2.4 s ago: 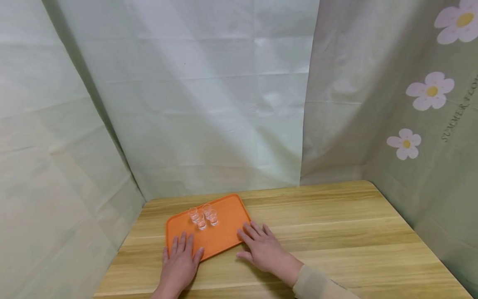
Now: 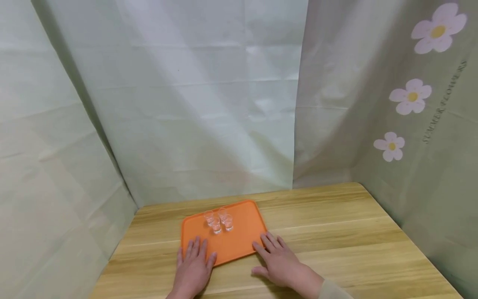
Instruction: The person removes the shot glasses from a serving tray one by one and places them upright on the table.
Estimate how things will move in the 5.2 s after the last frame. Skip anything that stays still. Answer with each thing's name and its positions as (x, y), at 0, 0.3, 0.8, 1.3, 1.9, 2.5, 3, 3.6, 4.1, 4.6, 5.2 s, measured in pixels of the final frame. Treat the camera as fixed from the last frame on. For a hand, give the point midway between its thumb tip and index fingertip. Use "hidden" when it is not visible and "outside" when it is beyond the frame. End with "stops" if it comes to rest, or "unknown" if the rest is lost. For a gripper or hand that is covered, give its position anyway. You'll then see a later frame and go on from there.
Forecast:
orange serving tray: (224, 233) (229, 233) (237, 235) (244, 237) (249, 239) stops
clear shot glass: (228, 224) (228, 224) (228, 224) (228, 224) (228, 224) (228, 224) (228, 224) (228, 224) (246, 223) stops
left hand: (202, 248) (207, 247) (214, 249) (220, 249) (225, 251) (217, 248) unknown
right hand: (244, 258) (248, 261) (256, 267) (263, 271) unknown

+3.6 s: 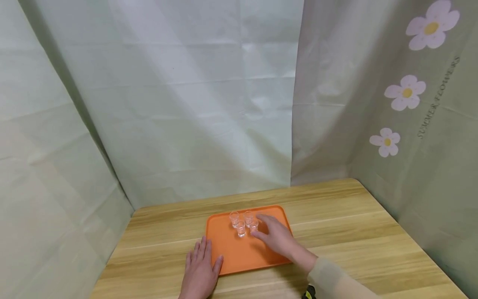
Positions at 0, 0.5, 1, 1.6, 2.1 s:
clear shot glass: (254, 227) (253, 226) (253, 226) (257, 225) (272, 219)
right hand: (246, 224) (244, 225) (243, 226) (246, 227) (261, 218)

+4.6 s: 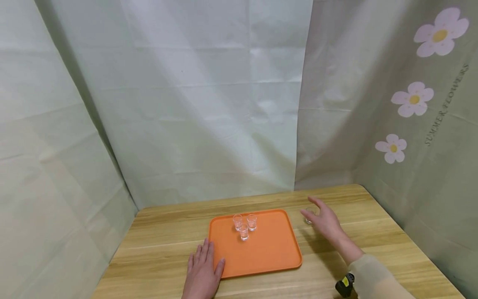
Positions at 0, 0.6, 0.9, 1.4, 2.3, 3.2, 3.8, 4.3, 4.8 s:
clear shot glass: (252, 223) (252, 223) (252, 223) (252, 223) (252, 221) (256, 222) (270, 224) (286, 223) (304, 225)
right hand: (297, 204) (274, 206) (259, 213) (248, 218) (241, 220) (244, 221) (259, 222) (275, 221) (293, 222)

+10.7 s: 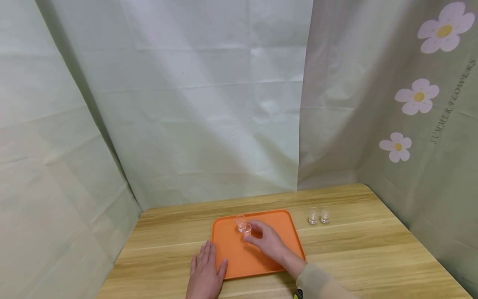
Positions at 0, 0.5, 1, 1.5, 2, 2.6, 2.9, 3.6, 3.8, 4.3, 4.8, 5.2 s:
clear shot glass: (247, 233) (247, 232) (247, 233) (251, 234) (256, 234) (272, 232) (280, 230) (300, 228) (305, 228) (313, 229) (319, 230) (319, 230)
right hand: (238, 230) (237, 232) (236, 232) (239, 233) (246, 232) (261, 230) (269, 228) (290, 226) (294, 225) (303, 225) (309, 225) (310, 226)

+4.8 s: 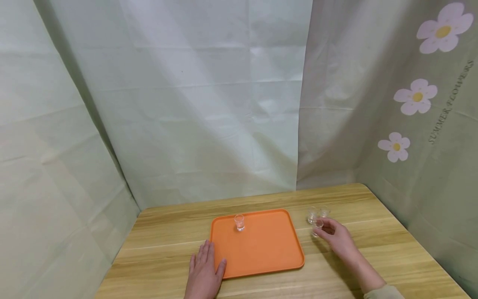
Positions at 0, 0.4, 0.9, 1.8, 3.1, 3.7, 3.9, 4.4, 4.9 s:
right hand: (308, 225) (309, 226) (309, 226) (305, 214) (255, 219) (243, 219) (241, 220) (235, 221) (232, 221)

